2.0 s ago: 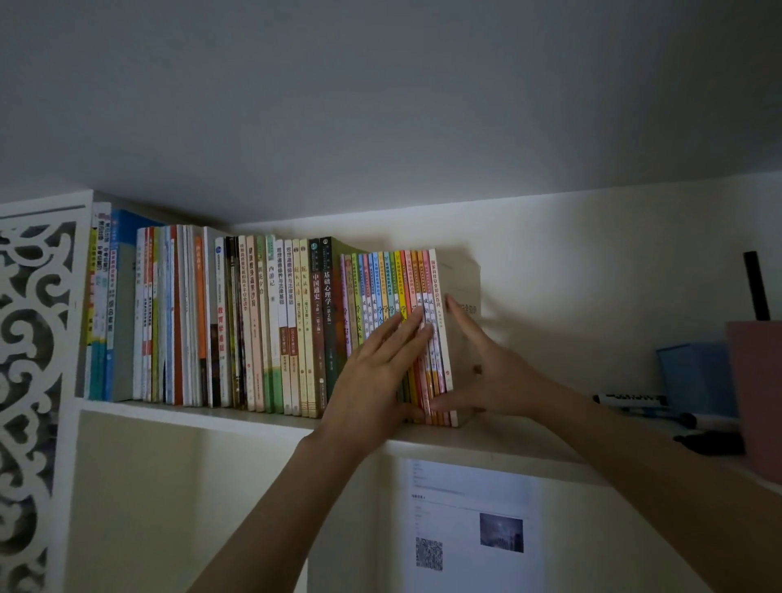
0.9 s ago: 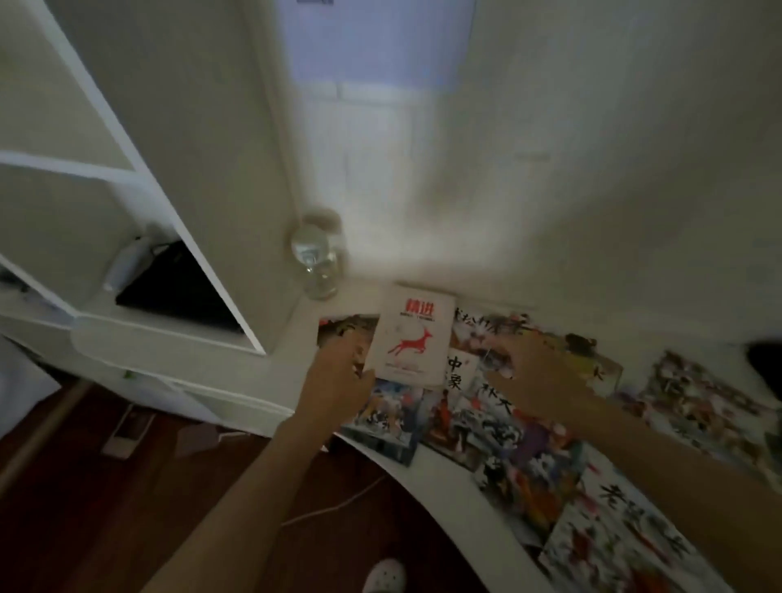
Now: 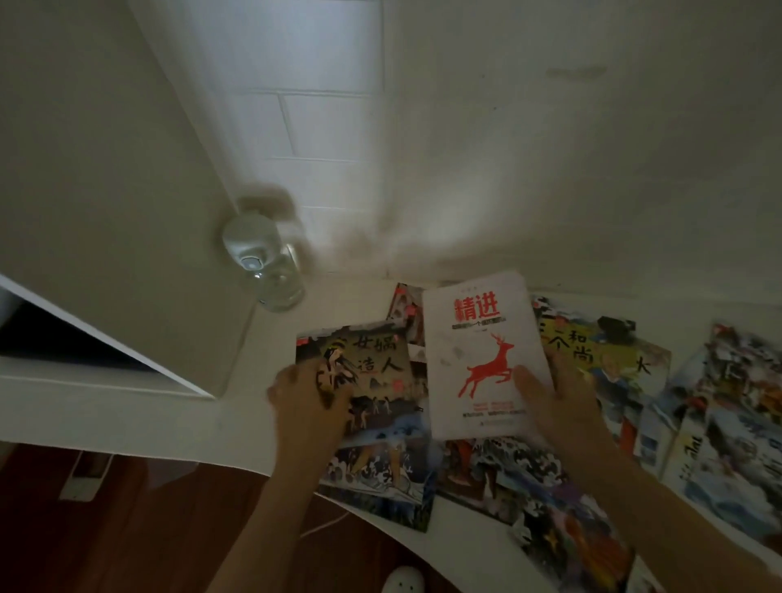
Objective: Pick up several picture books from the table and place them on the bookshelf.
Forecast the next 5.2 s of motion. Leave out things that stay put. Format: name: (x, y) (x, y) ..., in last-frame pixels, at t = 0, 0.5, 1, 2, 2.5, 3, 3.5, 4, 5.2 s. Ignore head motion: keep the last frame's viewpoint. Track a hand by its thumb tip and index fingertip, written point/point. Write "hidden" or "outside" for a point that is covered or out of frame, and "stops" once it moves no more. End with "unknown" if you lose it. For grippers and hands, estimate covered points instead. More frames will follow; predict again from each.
pale book with red deer cover: (485, 357) (540, 408) (532, 391) (698, 439) (775, 461) (604, 358) (608, 353) stops
picture books with dark goddess cover: (367, 394) (374, 423) (381, 432) (506, 424) (522, 425) (407, 386) (418, 399) (522, 417) (576, 473)
left hand: (351, 385)/(329, 365) (376, 447)/(321, 391) (374, 445)/(347, 429) (545, 432)/(506, 388) (544, 435)/(518, 393) (405, 405)/(404, 372) (419, 410)/(408, 371) (538, 441)/(533, 390) (646, 526)/(633, 496)
right hand: (516, 364)/(520, 350) (490, 366)/(496, 354) (509, 378)/(505, 359) (692, 458)/(685, 437) (779, 496)/(774, 471) (641, 378)/(639, 358) (508, 443)/(518, 413) (653, 504)/(649, 481) (749, 563)/(758, 529)

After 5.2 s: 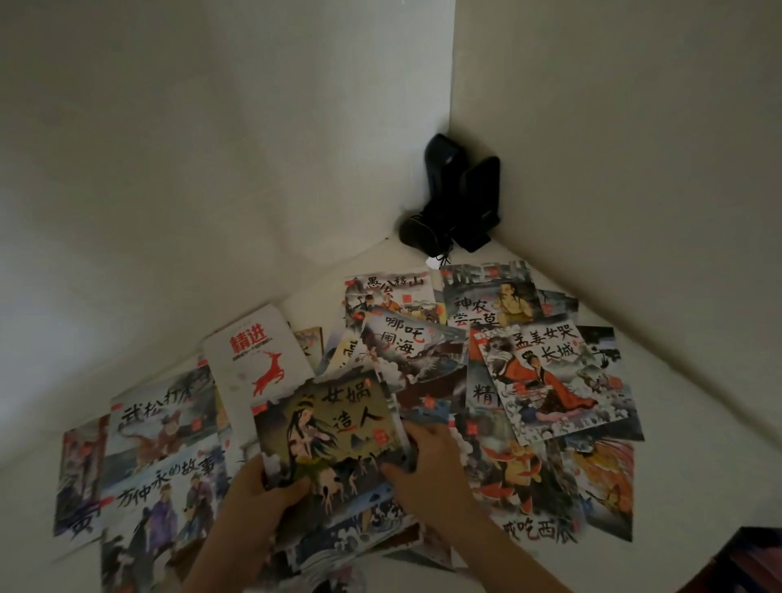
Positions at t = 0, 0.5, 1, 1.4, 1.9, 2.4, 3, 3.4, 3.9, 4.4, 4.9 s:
pale book with red deer cover: (259, 364) (259, 364) (259, 364) (259, 364) (259, 364) (259, 364) (230, 310) (30, 289) hidden hidden hidden
picture books with dark goddess cover: (332, 455) (236, 502) (391, 353) (393, 353) (374, 363) (337, 359) (259, 363) (101, 383) hidden hidden hidden
left hand: (314, 487)/(305, 468) (209, 537)/(202, 494) (368, 374)/(347, 368) (368, 372)/(343, 348) (352, 399)/(324, 371) (315, 393)/(293, 377) (247, 389)/(219, 377) (70, 432)/(13, 381) unknown
right hand: (375, 458)/(391, 421) (279, 487)/(306, 431) (430, 372)/(445, 353) (414, 372)/(447, 337) (397, 386)/(412, 363) (361, 369)/(365, 349) (287, 361)/(290, 349) (157, 371)/(166, 303) unknown

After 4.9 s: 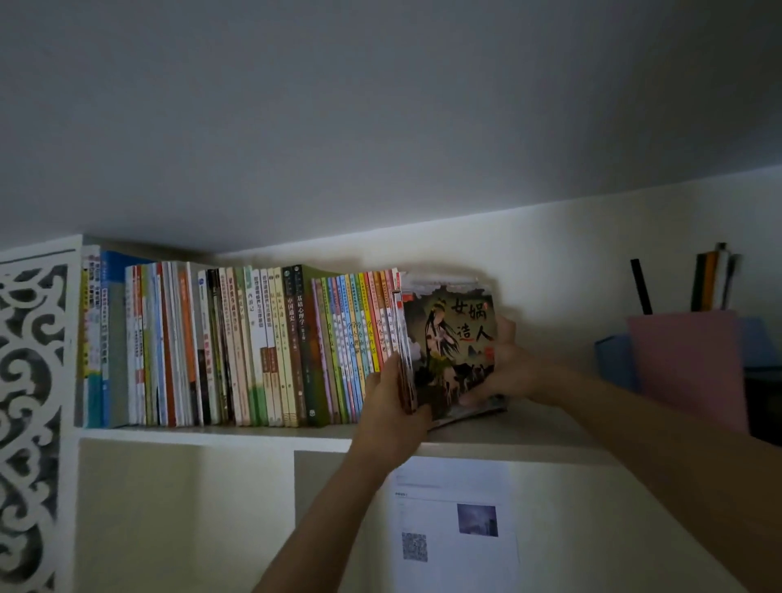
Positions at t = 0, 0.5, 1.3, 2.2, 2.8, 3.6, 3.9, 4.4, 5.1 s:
pale book with red deer cover: (434, 280) (409, 325) (410, 329) (410, 327) (413, 344) hidden hidden hidden hidden
left hand: (433, 404)/(418, 358) (439, 418)/(415, 353) (418, 408)/(401, 332) (435, 419)/(413, 318) (415, 417)/(408, 385) outside outside outside outside
right hand: (461, 409)/(482, 319) (425, 412)/(431, 329) (410, 380)/(441, 315) (420, 388)/(433, 323) (445, 398)/(442, 362) outside outside outside outside

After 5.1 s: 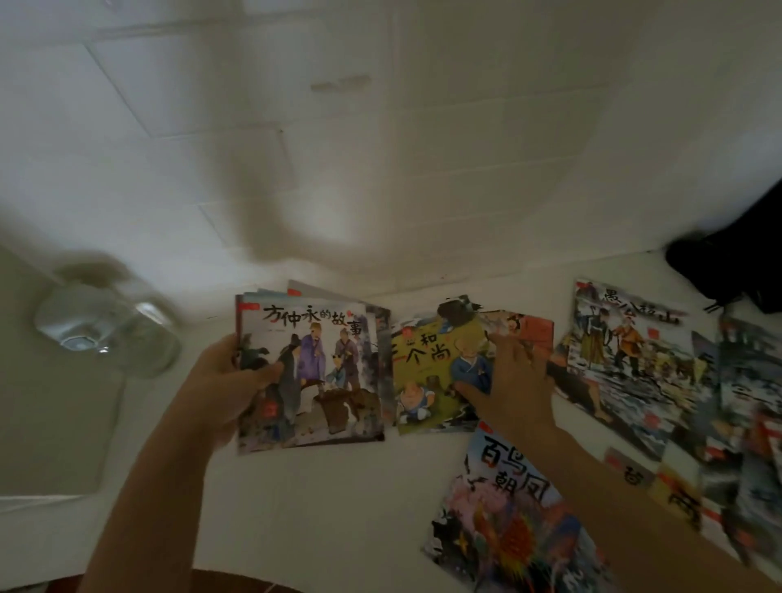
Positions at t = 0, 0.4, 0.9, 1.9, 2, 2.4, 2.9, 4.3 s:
picture books with purple-robed scholar cover: (312, 373) (403, 369) (478, 370) (492, 349) (488, 349) (526, 434) (516, 505) (715, 582)
picture books with yellow monk cover: (442, 367) (501, 359) hidden hidden hidden hidden hidden hidden
left hand: (281, 371)/(278, 344) (369, 380)/(369, 355) (447, 365)/(417, 338) (456, 363)/(438, 324) (452, 376)/(435, 335) (479, 450)/(455, 417) (483, 516)/(463, 474) outside/(649, 506)
right hand: (459, 380)/(496, 338) (515, 341)/(529, 334) (519, 344)/(548, 317) (522, 377)/(540, 344) (522, 381)/(537, 344) (567, 475)/(576, 476) (527, 561)/(560, 532) outside

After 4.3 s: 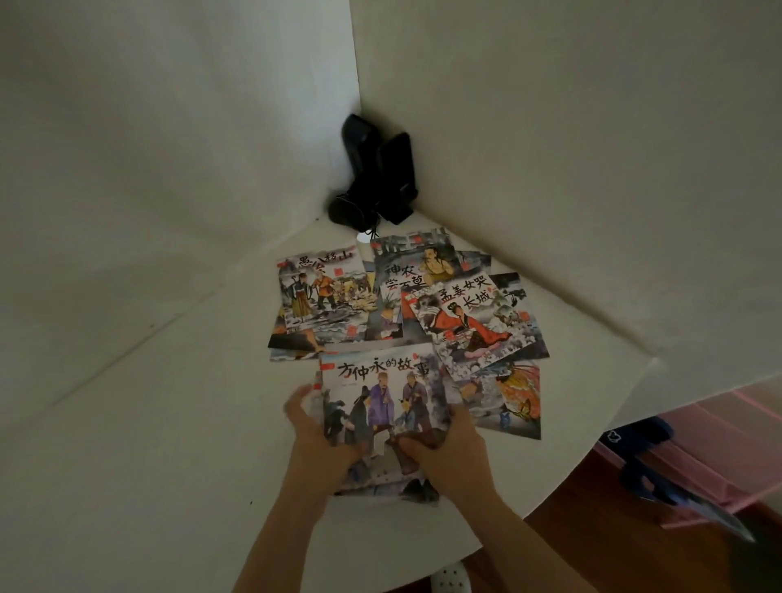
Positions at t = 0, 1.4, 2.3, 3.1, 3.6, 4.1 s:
picture books with purple-robed scholar cover: (384, 413) (385, 328) hidden hidden hidden hidden
left hand: (367, 442)/(332, 396) (364, 360)/(308, 324) unknown
right hand: (400, 433)/(442, 405) (415, 338)/(420, 324) unknown

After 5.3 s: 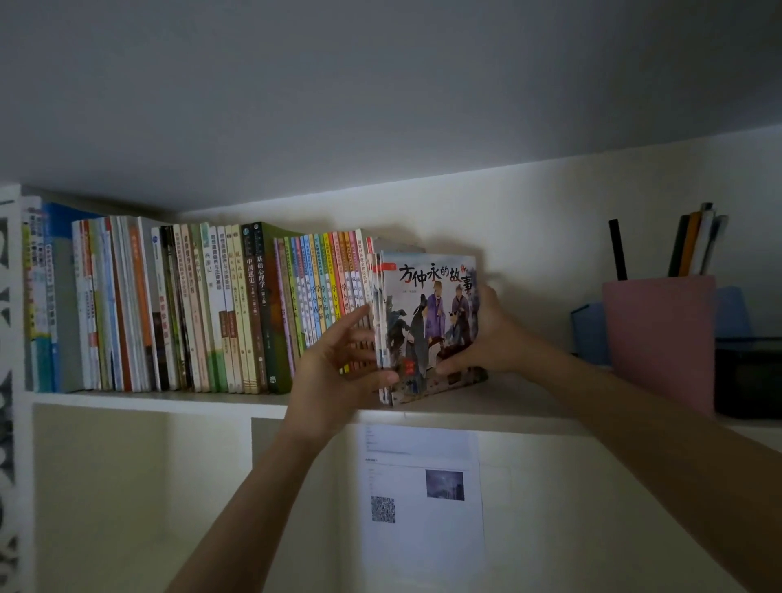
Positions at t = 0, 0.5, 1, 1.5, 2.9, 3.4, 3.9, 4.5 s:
left hand: (395, 382)/(374, 310) (413, 370)/(390, 332) (405, 359)/(380, 331) (392, 429)/(391, 419) outside outside outside outside
right hand: (433, 374)/(458, 288) (414, 395)/(408, 305) (397, 385)/(425, 289) (458, 407)/(444, 368) outside unknown

